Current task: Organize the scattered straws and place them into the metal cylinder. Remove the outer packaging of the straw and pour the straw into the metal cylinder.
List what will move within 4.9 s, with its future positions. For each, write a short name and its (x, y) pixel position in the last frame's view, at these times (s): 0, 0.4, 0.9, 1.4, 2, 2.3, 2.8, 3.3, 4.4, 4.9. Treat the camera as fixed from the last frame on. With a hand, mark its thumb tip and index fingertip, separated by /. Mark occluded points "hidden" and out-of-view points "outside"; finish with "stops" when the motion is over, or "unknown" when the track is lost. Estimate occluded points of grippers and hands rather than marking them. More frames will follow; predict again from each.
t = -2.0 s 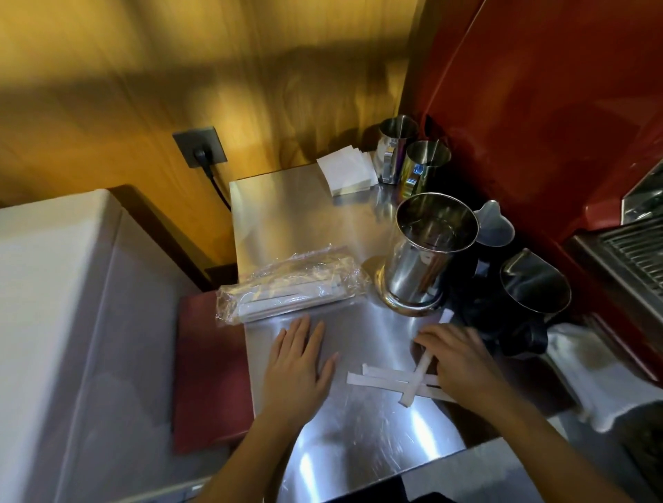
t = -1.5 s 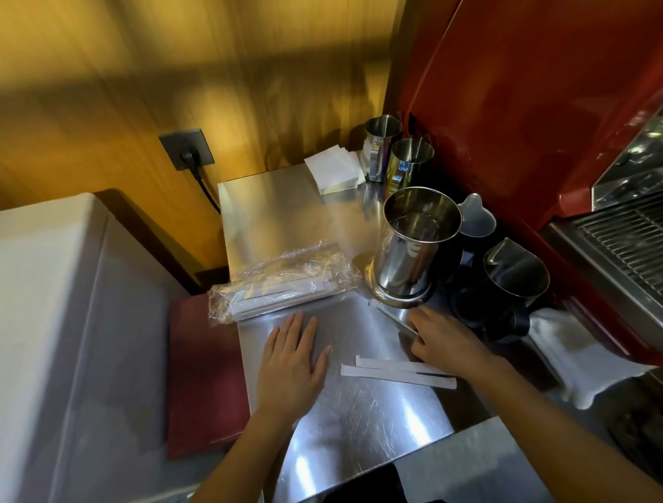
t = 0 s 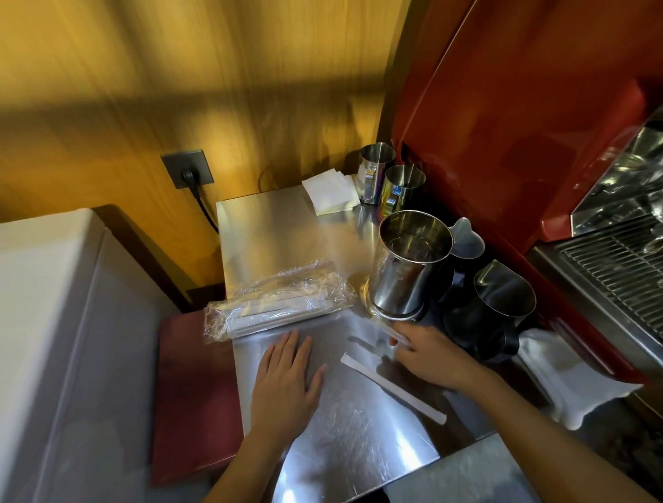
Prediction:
few paper-wrapped straws: (393, 382) (365, 376) (393, 326) (450, 189) (394, 236) stops
clear plastic bag: (280, 301) (280, 301) (280, 301) (280, 301) (280, 301) (280, 301) (282, 296) (283, 300) (287, 335) (287, 325)
bundle of paper-wrapped straws: (282, 308) (282, 308) (282, 308) (282, 308) (282, 308) (282, 308) (283, 306) (284, 306) (281, 348) (287, 349)
left hand: (321, 367)/(309, 345) (321, 367)/(307, 347) (322, 360)/(308, 349) (319, 372)/(306, 354) (320, 374)/(308, 355) (317, 360)/(310, 335) (274, 318)/(273, 293) (288, 323)/(273, 292) (300, 369)/(289, 337) (307, 352)/(303, 328)
right hand: (398, 345)/(399, 348) (379, 387)/(379, 372) (377, 316)/(397, 339) (431, 178)/(431, 203) (398, 205)/(409, 207) (361, 207)/(365, 213) (305, 296)/(304, 291) (296, 314)/(291, 278) (296, 303)/(304, 304) (290, 295)/(307, 284)

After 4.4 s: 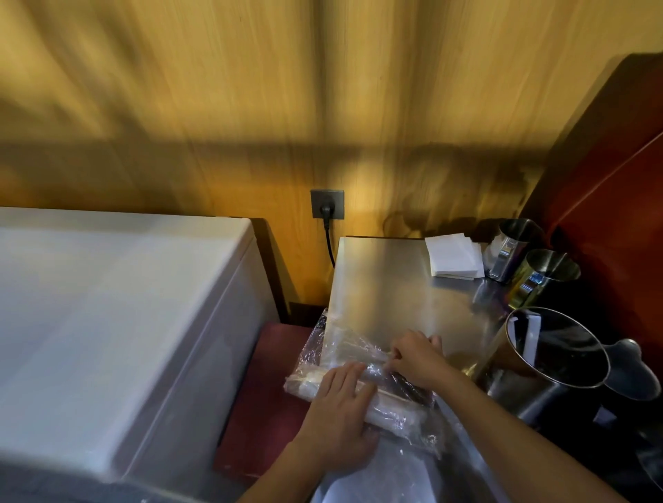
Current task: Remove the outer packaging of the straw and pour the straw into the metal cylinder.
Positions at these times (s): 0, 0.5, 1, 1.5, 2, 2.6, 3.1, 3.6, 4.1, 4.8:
clear plastic bag: (368, 387) (372, 378) (370, 360) (369, 345) (376, 338) (399, 274) (391, 287) (355, 268) (366, 272) (373, 245)
bundle of paper-wrapped straws: (360, 399) (366, 404) (364, 396) (361, 391) (366, 388) (350, 349) (378, 367) (369, 362) (405, 346) (407, 322)
left hand: (373, 432)/(372, 393) (386, 418)/(388, 390) (381, 408)/(378, 389) (366, 449)/(369, 417) (384, 432)/(387, 395) (473, 345)/(405, 263) (369, 247)/(371, 221) (273, 235)/(276, 206) (461, 207)/(479, 199) (401, 148)/(387, 161)
right hand: (386, 359)/(395, 364) (385, 350)/(404, 345) (397, 310)/(407, 322) (418, 283)/(420, 293) (413, 274)/(422, 288) (413, 256)/(428, 220) (428, 234)/(429, 225) (432, 265)/(428, 262) (420, 250)/(420, 247) (447, 305)/(446, 306)

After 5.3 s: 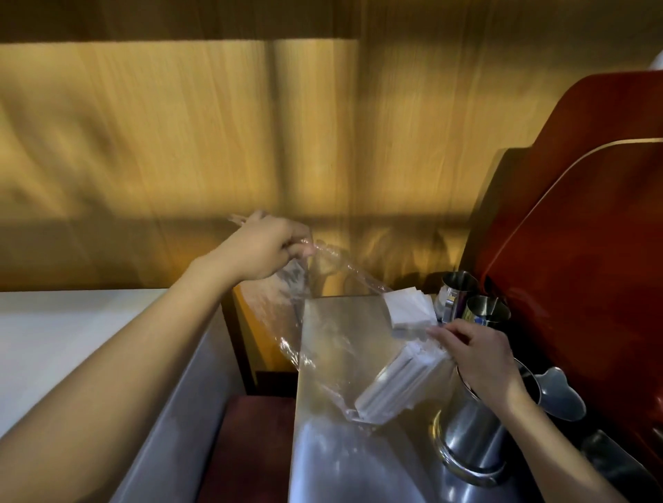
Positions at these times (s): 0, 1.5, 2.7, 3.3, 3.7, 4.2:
clear plastic bag: (342, 327) (341, 358) (344, 351) (352, 272) (375, 243) (505, 242)
bundle of paper-wrapped straws: (400, 382) (396, 374) (353, 394) (351, 321) (384, 307) (530, 336)
left hand: (312, 248)/(304, 255) (284, 311)/(291, 318) (328, 302)/(329, 299) (353, 220)/(340, 228) (376, 174)/(367, 181) (479, 163)/(468, 168)
right hand: (427, 329)/(427, 338) (406, 325)/(400, 326) (434, 318)/(431, 319) (440, 296)/(443, 286) (466, 292)/(463, 291) outside

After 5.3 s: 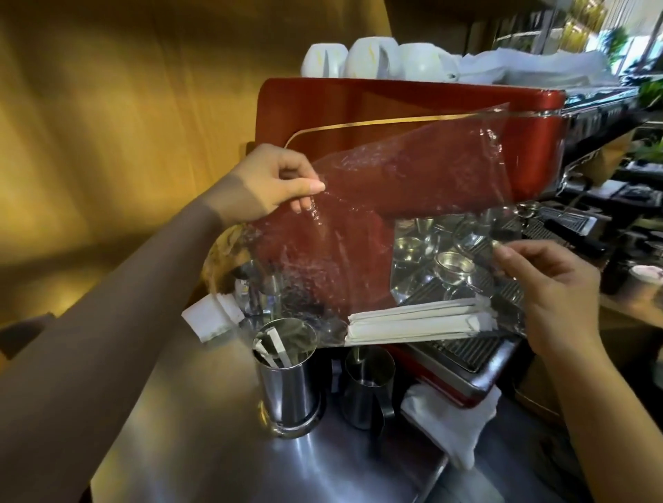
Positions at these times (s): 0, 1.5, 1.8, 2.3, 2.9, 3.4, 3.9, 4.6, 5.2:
clear plastic bag: (373, 239) (271, 257) (260, 255) (258, 265) (245, 278) (232, 267) (238, 286) (225, 236) (222, 251)
bundle of paper-wrapped straws: (418, 322) (341, 303) (324, 302) (310, 312) (295, 322) (292, 302) (288, 320) (273, 319) (256, 343)
left hand: (323, 186)/(320, 194) (196, 246)/(200, 254) (200, 245)/(172, 211) (221, 194)/(219, 193) (198, 215)/(192, 207) (170, 262)/(168, 261) (172, 305)/(171, 303) (140, 266)/(144, 266) (154, 288)/(148, 280)
right hand: (496, 244)/(498, 247) (342, 204)/(346, 209) (314, 194)/(322, 202) (311, 201)/(319, 210) (336, 257)/(340, 256) (318, 201)/(321, 202) (310, 264)/(307, 266) (309, 203)/(309, 203) (296, 264)/(296, 261)

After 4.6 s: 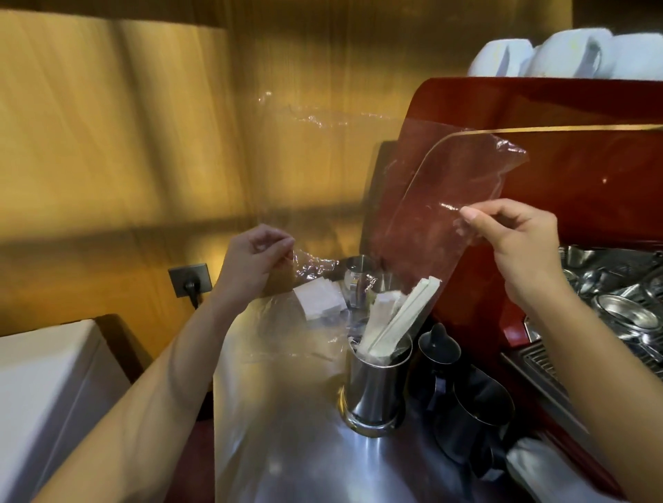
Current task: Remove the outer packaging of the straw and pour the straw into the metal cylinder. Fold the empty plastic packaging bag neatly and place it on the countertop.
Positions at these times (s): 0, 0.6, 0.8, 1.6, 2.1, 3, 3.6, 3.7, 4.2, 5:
clear plastic bag: (368, 228) (358, 242) (363, 209) (354, 240) (342, 268) (275, 291) (276, 314) (285, 339) (259, 345) (241, 370)
bundle of paper-wrapped straws: (396, 318) (355, 335) stops
left hand: (289, 242)/(294, 242) (295, 262)/(292, 255) (277, 240)/(278, 242) (272, 228)/(277, 238) (259, 275)/(258, 277) (165, 294)/(170, 301) (153, 299)/(165, 298) (152, 309)/(164, 309) (175, 317)/(171, 289) (201, 323)/(243, 270)
right hand: (461, 209)/(462, 209) (427, 269)/(428, 267) (435, 241)/(439, 239) (443, 204)/(444, 211) (420, 235)/(414, 250) (354, 283)/(353, 280) (357, 286)/(347, 284) (360, 292)/(354, 292) (333, 298)/(329, 278) (286, 321)/(271, 298)

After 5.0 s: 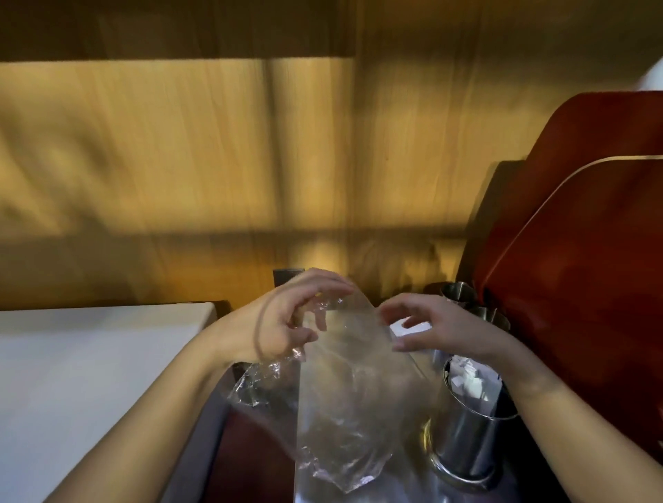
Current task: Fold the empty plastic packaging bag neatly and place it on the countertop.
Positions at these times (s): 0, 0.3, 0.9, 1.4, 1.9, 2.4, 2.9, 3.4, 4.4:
clear plastic bag: (342, 384) (339, 364) (352, 347) (351, 347) (350, 352) (347, 352) (354, 403) (384, 438) (352, 413)
left hand: (311, 330)/(358, 288) (284, 276)/(298, 249) (326, 341)/(325, 344) (319, 329)/(322, 337) (314, 345)/(313, 339) (317, 345)/(318, 348) (286, 353)/(306, 351) (320, 385)/(317, 357) (329, 417)/(307, 387)
right hand: (386, 344)/(373, 317) (390, 326)/(389, 325) (401, 320)/(395, 318) (398, 334)/(392, 334) (398, 340)/(394, 343) (401, 343)/(395, 343) (409, 349)/(401, 342) (389, 380)/(370, 335) (370, 405)/(367, 377)

